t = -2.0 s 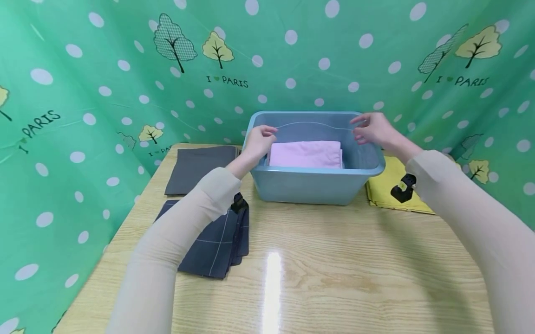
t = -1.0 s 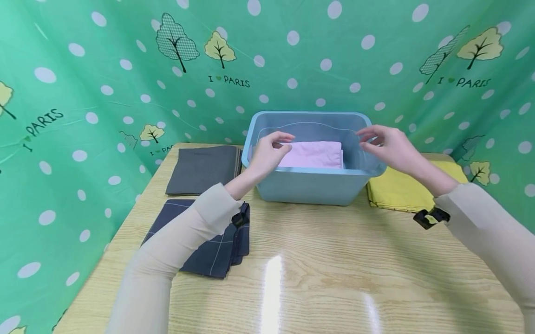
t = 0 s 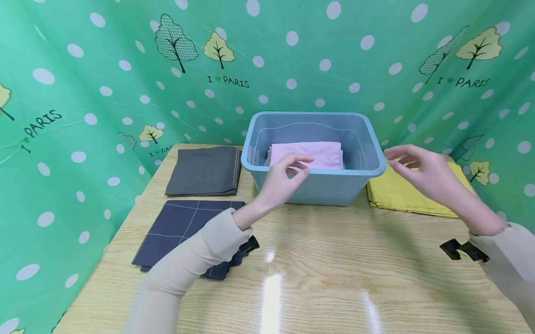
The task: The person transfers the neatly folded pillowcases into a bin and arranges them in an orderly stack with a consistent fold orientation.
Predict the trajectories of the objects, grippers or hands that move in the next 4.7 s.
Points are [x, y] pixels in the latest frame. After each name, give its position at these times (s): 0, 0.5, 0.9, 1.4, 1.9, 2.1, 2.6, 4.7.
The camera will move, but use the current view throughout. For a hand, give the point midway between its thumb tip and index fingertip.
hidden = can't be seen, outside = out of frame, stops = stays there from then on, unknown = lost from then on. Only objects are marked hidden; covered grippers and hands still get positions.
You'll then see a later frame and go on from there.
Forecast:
left hand: [309, 164] [323, 180] [338, 194] [348, 205] [358, 208] [362, 209] [370, 209] [380, 195]
right hand: [387, 157] [401, 166] [405, 174] [415, 179] [425, 184] [427, 186] [438, 190] [470, 194]

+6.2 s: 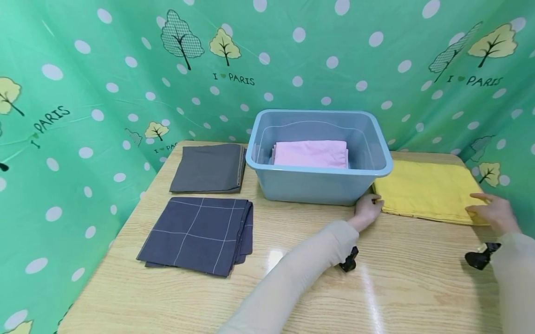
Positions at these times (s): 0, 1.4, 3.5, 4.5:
yellow folded pillowcase: [427, 190] [438, 206] [438, 232] [391, 232]
left hand: [382, 200] [390, 208] [381, 234] [333, 233]
right hand: [474, 201] [485, 200] unknown

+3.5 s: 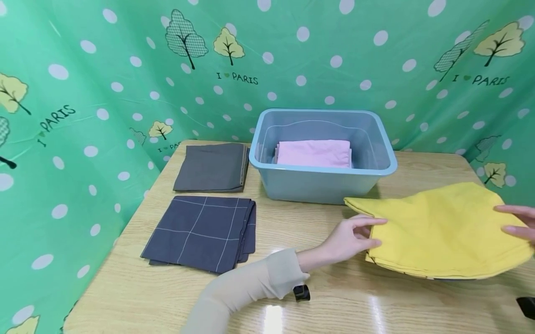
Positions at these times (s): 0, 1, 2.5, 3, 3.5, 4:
yellow folded pillowcase: [443, 232] [395, 232] [345, 231] [344, 230] [345, 220] [344, 200]
left hand: [384, 234] [337, 232] [281, 234] [276, 240] [273, 231] [273, 209]

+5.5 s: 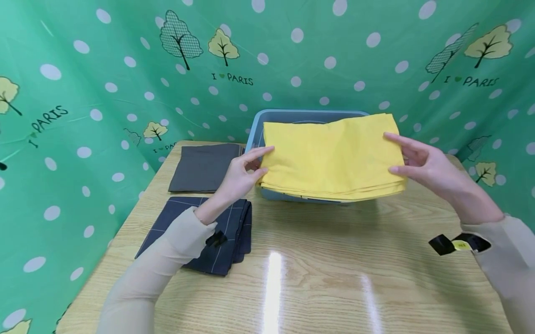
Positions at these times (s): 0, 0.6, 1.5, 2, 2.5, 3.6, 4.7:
yellow folded pillowcase: [331, 159] [329, 148] [325, 136] [322, 136] [321, 138] [310, 154] [310, 154]
left hand: [268, 158] [268, 144] [269, 131] [269, 129] [269, 131] [255, 152] [225, 180]
right hand: [387, 151] [380, 136] [371, 123] [365, 122] [362, 125] [351, 154] [313, 181]

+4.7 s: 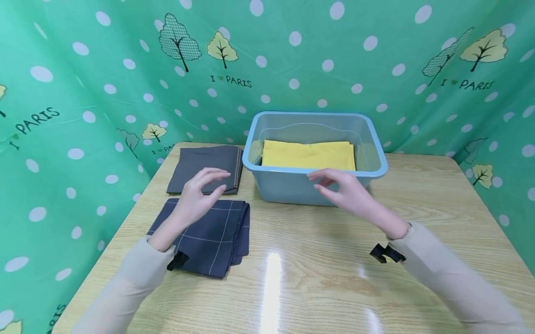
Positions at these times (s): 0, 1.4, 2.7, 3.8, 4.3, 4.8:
left hand: [223, 182] [175, 200] [157, 217] [154, 223] [156, 229] [157, 229]
right hand: [310, 183] [265, 209] [247, 221] [237, 222] [232, 224] [230, 227]

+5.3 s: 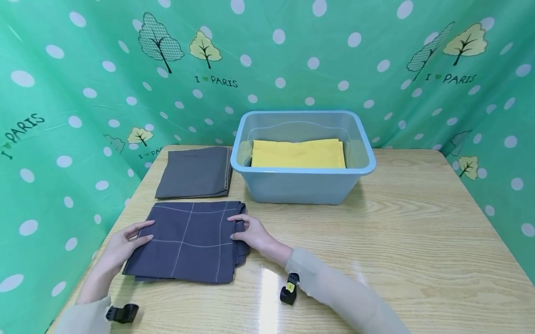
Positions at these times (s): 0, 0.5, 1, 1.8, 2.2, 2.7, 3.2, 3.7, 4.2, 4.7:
navy checked folded pillowcase: [188, 240] [196, 238] [206, 236] [224, 236] [234, 236] [247, 236] [260, 236] [270, 234] [276, 227] [281, 214]
left hand: [148, 227] [154, 223] [162, 222] [180, 222] [190, 223] [201, 223] [212, 224] [219, 224] [222, 218] [225, 205]
right hand: [224, 229] [234, 226] [244, 224] [263, 224] [274, 224] [288, 223] [302, 224] [315, 224] [324, 217] [331, 204]

